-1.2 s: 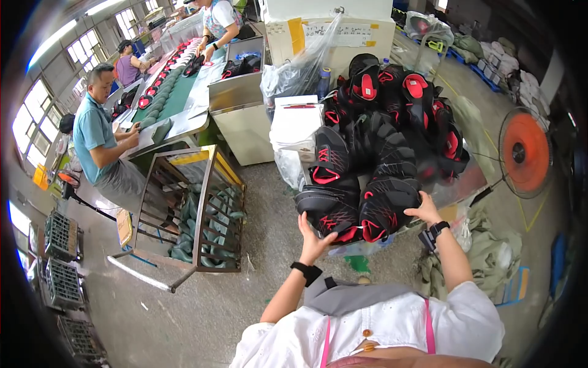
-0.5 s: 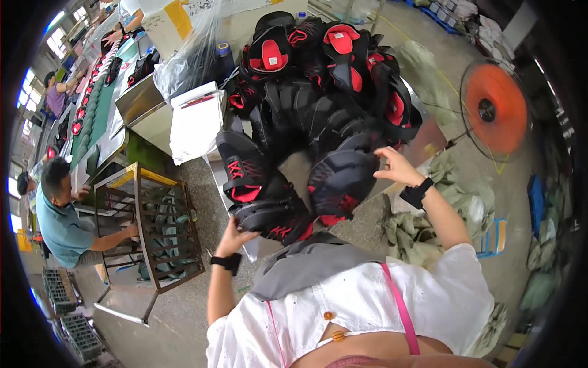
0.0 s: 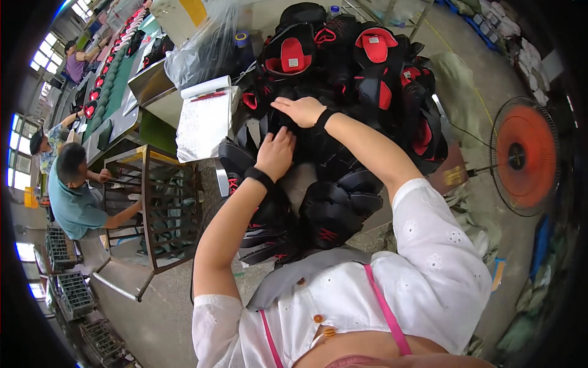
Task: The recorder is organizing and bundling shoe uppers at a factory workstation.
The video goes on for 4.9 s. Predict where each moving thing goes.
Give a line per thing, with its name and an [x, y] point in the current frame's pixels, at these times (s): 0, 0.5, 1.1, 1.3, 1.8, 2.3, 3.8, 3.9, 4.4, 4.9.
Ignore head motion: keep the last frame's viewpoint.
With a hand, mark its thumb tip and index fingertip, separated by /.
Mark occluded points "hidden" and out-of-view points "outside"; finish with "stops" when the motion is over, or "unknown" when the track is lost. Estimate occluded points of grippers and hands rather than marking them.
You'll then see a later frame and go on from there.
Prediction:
stack of black and red shoe uppers: [260, 198] [257, 190] [266, 204] [268, 205] [257, 200] [257, 200] [257, 200] [252, 195] [254, 203] [246, 205]
stack of black and red shoe uppers: [338, 189] [350, 186] [334, 194] [339, 193] [325, 198] [325, 198] [325, 198] [325, 198] [332, 207] [332, 205]
white tying strap: hidden [315, 132] [319, 118] [306, 109] [293, 107] [305, 111] [323, 185] [319, 184] [297, 186] [280, 165]
left hand: [292, 154]/[292, 136] [267, 152]/[263, 156] [322, 137]/[312, 139] [314, 127]/[312, 132] [298, 127]/[296, 124] [305, 130]/[302, 129] [313, 174]/[309, 156] [294, 244]/[291, 217] [239, 228]/[245, 210] [234, 222]/[244, 208]
right hand: [294, 112]/[276, 103] [399, 127]/[397, 127] [375, 122]/[377, 114] [359, 128]/[362, 122] [296, 152]/[304, 146] [296, 143]/[297, 151] [343, 188]/[343, 190] [329, 203]/[327, 204] [315, 223]/[310, 220] [309, 242]/[305, 239]

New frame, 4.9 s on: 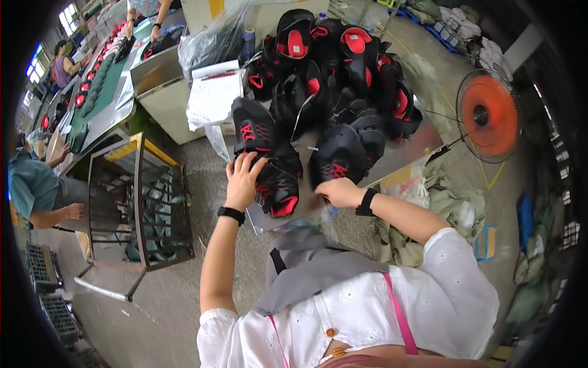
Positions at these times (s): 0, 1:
stack of black and red shoe uppers: [266, 156] [264, 131]
left hand: [252, 178]/[265, 159] [272, 177]/[234, 148]
right hand: [325, 195]/[320, 194] [284, 101]/[287, 93]

